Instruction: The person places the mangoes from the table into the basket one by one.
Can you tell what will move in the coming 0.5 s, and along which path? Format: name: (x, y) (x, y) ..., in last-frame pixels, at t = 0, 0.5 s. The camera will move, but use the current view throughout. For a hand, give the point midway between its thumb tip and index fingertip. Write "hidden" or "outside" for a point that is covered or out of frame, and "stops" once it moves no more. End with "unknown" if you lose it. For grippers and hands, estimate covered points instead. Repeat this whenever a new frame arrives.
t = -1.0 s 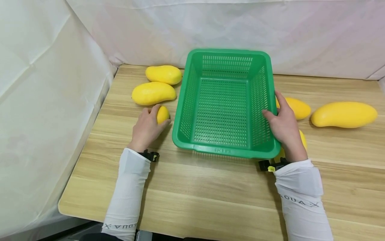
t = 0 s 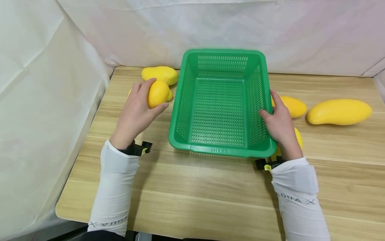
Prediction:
small orange-yellow mango: (157, 94) (177, 76)
left hand: (161, 91) (183, 74)

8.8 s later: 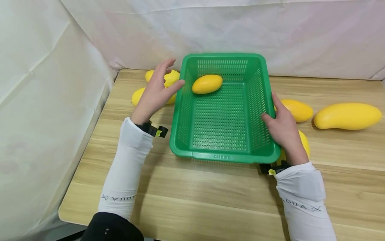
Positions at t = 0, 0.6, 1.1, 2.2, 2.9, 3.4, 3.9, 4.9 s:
large yellow mango: (153, 97) (153, 97) (153, 97) (156, 99) (156, 102) (157, 101) (154, 95) (154, 66)
left hand: (179, 68) (164, 82) (159, 92) (157, 100) (155, 102) (155, 102) (150, 96) (152, 67)

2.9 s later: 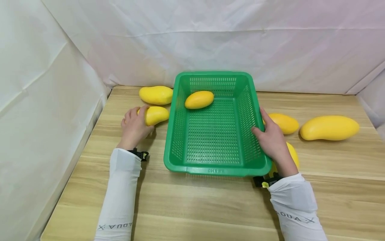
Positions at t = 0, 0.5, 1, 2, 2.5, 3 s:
large yellow mango: (151, 116) (151, 115) (148, 109) (151, 83) (166, 75) (194, 70)
left hand: (149, 116) (149, 116) (145, 110) (148, 83) (163, 75) (191, 70)

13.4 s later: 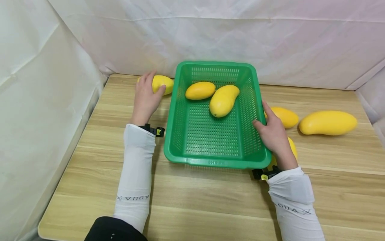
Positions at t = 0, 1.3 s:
left hand: (159, 77) (163, 84)

